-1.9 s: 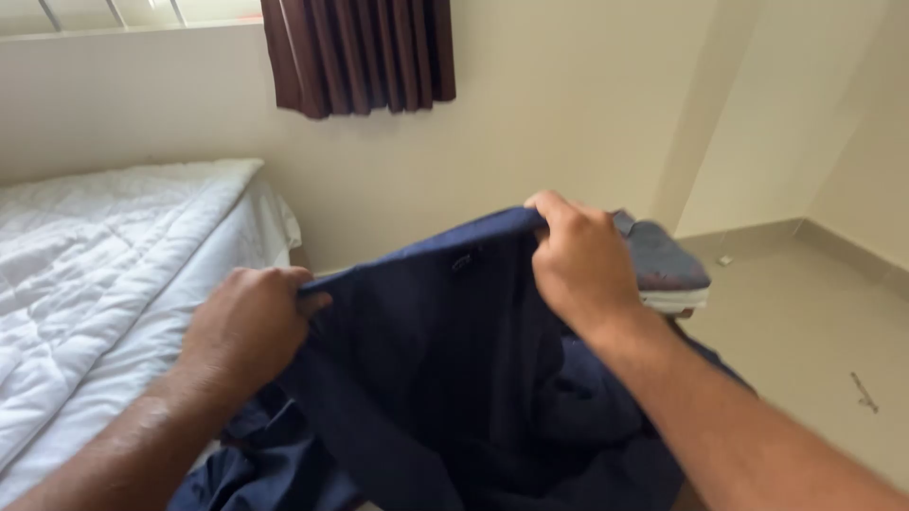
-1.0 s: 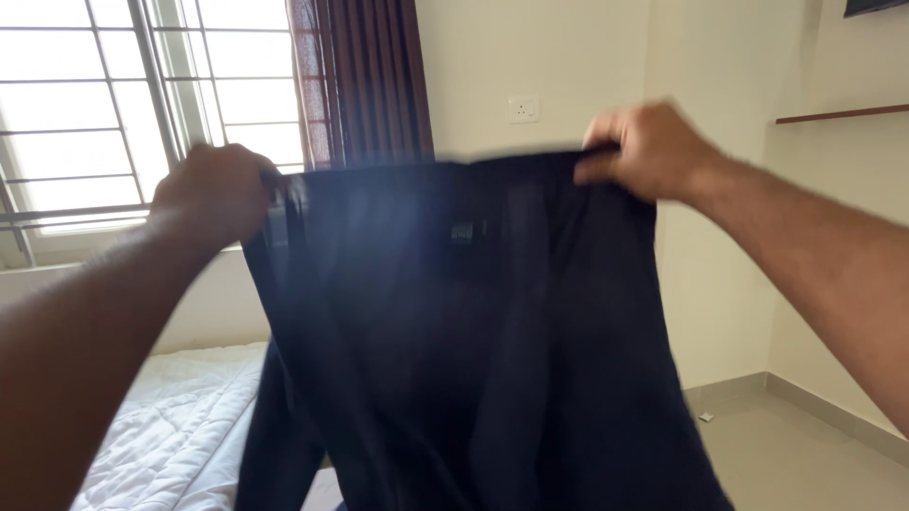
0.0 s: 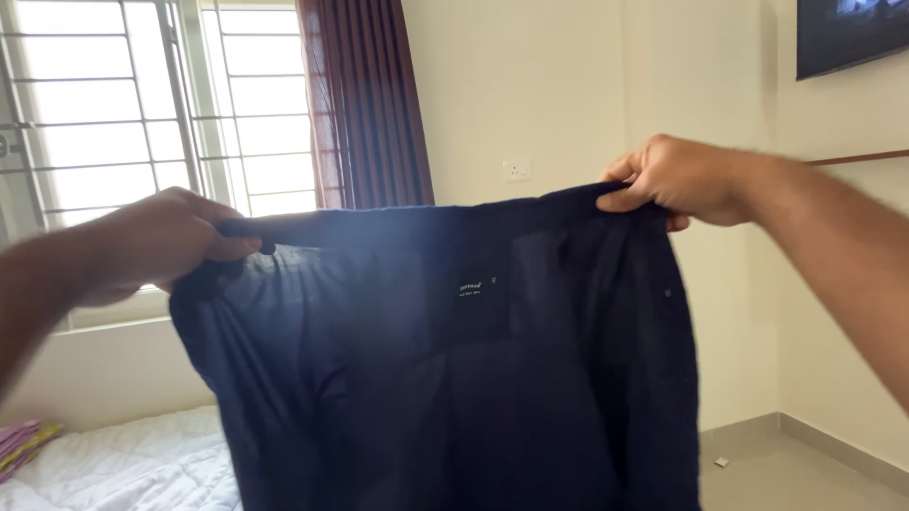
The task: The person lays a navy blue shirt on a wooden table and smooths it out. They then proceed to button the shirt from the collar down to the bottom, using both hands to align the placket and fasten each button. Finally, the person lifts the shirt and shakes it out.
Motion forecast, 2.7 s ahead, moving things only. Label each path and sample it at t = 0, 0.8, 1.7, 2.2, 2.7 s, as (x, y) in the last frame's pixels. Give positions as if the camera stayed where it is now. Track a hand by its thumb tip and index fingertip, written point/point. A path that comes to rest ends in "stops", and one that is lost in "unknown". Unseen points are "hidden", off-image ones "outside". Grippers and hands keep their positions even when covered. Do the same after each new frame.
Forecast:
navy blue button-up shirt: (462, 390) (432, 426) outside outside outside
left hand: (251, 237)/(255, 244) (296, 338)/(278, 326) outside outside/(338, 510) outside
right hand: (609, 202)/(608, 192) (513, 291)/(511, 290) (450, 509)/(454, 496) outside/(439, 488) outside/(440, 489)

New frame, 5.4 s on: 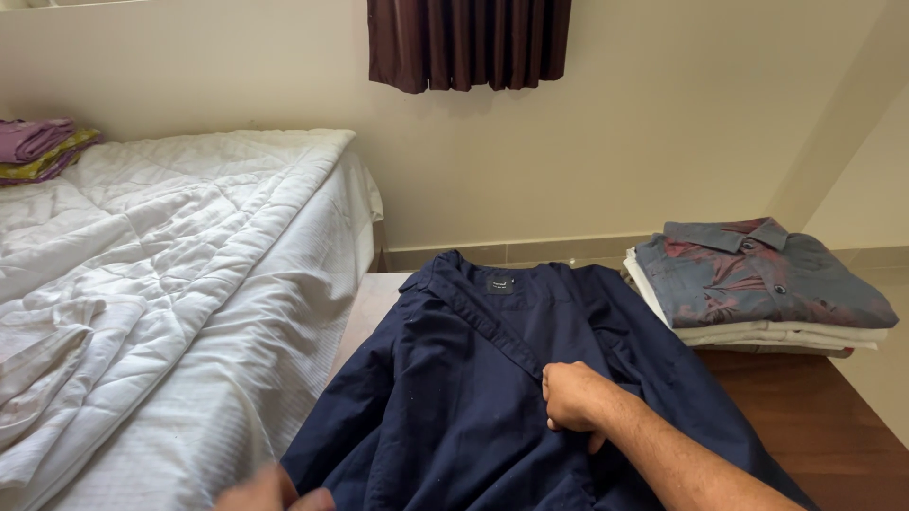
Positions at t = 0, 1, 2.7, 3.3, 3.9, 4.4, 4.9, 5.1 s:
navy blue button-up shirt: (483, 419) (478, 420) (482, 425) (481, 429) (471, 418) (439, 408) (439, 418) (447, 424)
right hand: (552, 416)/(548, 403) (541, 427)/(554, 388) (505, 416)/(502, 400) (517, 494)/(512, 464) (639, 408)/(664, 406) (496, 477)/(493, 430) outside outside

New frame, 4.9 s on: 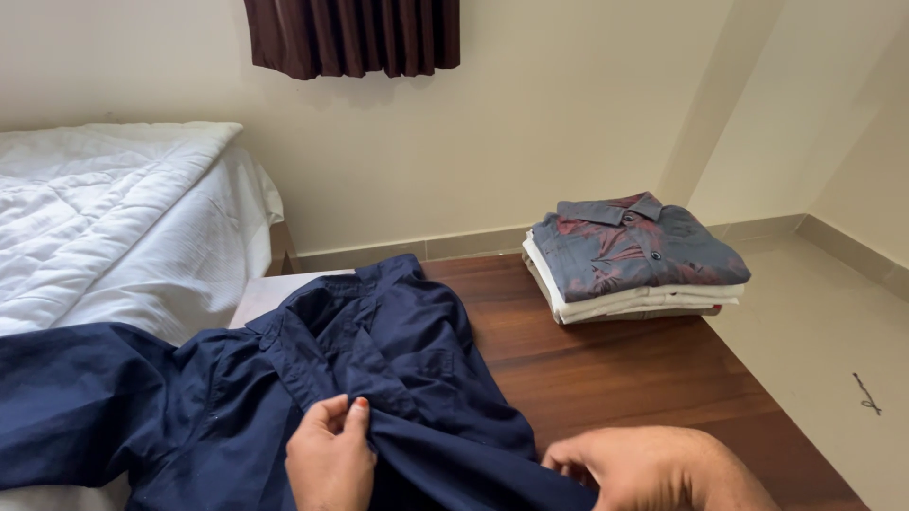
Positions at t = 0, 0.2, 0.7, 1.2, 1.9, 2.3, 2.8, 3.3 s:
navy blue button-up shirt: (327, 426) (332, 432) (343, 424) (339, 426) (351, 418) (362, 423) (374, 430) (373, 429)
left hand: (362, 399)/(355, 401) (354, 396)/(346, 397) (273, 408)/(317, 428) unknown
right hand: outside/(548, 494) outside/(589, 498) (241, 482)/(245, 429) (500, 366)/(494, 364) (523, 331)/(526, 350) (568, 386)/(558, 390) (693, 427)/(676, 415) (719, 380)/(701, 365)

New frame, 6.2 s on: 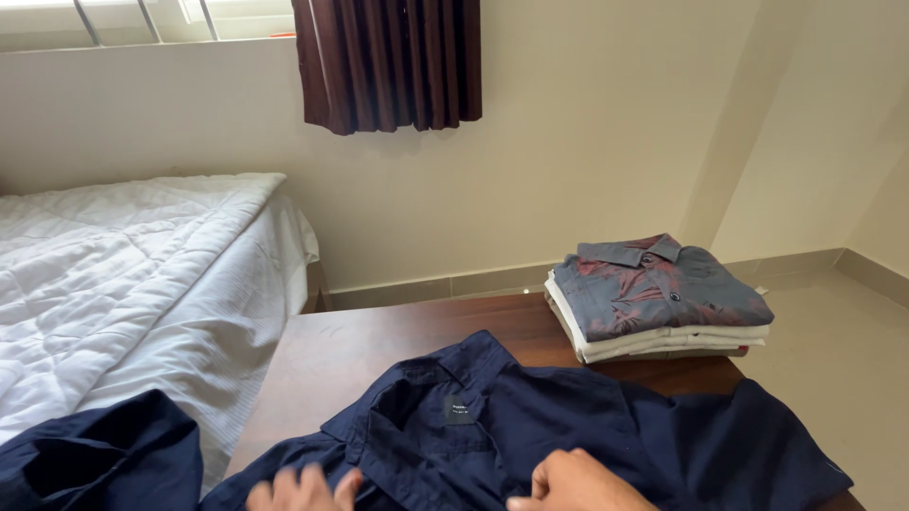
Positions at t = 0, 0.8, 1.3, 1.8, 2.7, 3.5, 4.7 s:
navy blue button-up shirt: (462, 461) (453, 439) (460, 438) (452, 436) (455, 438) (457, 443) (464, 445)
left hand: (352, 459)/(315, 463) (373, 393)/(370, 383) (357, 386)/(356, 375) (345, 384)/(343, 375) (404, 334)/(385, 348) (439, 447)/(405, 378) (442, 379)/(424, 376)
right hand: (522, 502)/(546, 496) (479, 354)/(478, 344) (536, 340)/(527, 329) (526, 342)/(536, 327) (484, 327)/(489, 327) (473, 405)/(476, 387) (479, 374)/(470, 379)

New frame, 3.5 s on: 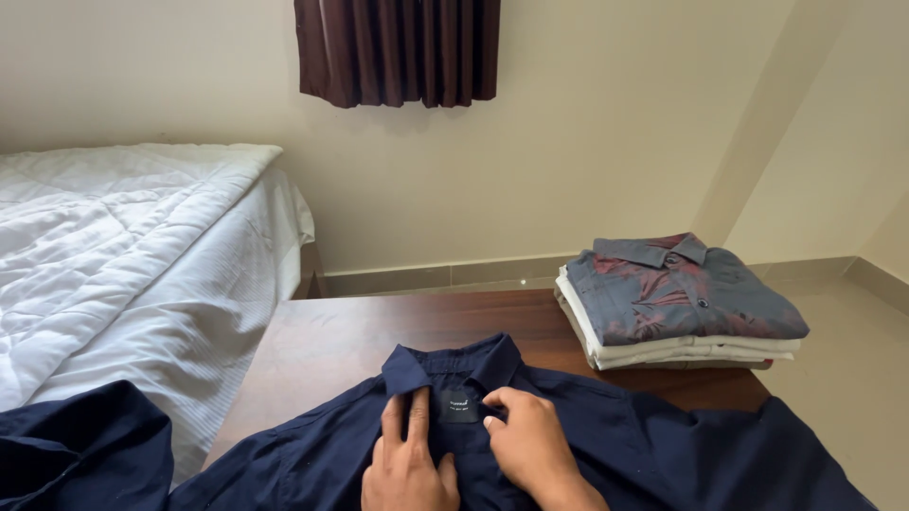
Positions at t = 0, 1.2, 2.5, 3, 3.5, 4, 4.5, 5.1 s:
navy blue button-up shirt: (469, 461) (479, 466) (463, 470) (465, 468) (465, 475) stops
left hand: (449, 466)/(412, 387) (456, 392)/(435, 388) (447, 400)/(443, 389) (447, 401)/(443, 388) (457, 379)/(455, 388) (457, 377)/(460, 391) (459, 384)/(461, 394) (462, 383)/(464, 398)
right hand: (486, 418)/(490, 398) (495, 385)/(484, 390) (478, 386)/(467, 394) (456, 397)/(452, 393) (483, 372)/(471, 375) (475, 387)/(465, 381) (467, 390)/(467, 384) (475, 384)/(468, 380)

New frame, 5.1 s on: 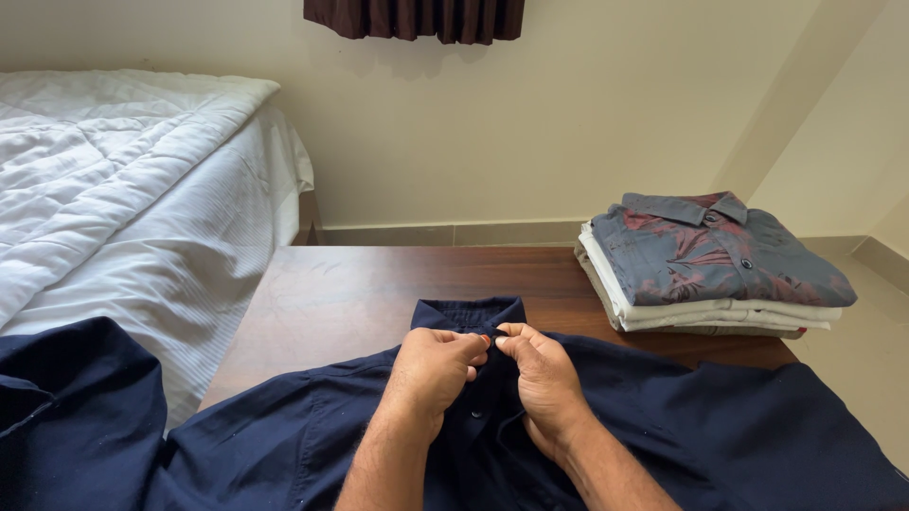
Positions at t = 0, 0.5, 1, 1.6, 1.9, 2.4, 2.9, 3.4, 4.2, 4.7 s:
navy blue button-up shirt: (480, 440) (481, 439) (478, 441) (480, 440) (479, 441) (478, 443) (481, 436) (478, 437) (482, 437) (493, 418)
left hand: (487, 339)/(487, 356) (477, 338)/(479, 351) (479, 334)/(476, 353) (475, 329)/(479, 345) (469, 335)/(478, 344) (473, 332)/(479, 345) (443, 306)/(445, 312) (453, 373)/(463, 352) (472, 393)/(470, 376) (479, 345)/(475, 339)
right hand: (501, 341)/(492, 337) (492, 348)/(486, 340) (492, 355)/(484, 348) (485, 347)/(484, 342) (479, 355)/(484, 344) (484, 345)/(485, 343) (517, 330)/(498, 327) (492, 381)/(487, 351) (497, 377)/(496, 372) (509, 348)/(501, 344)

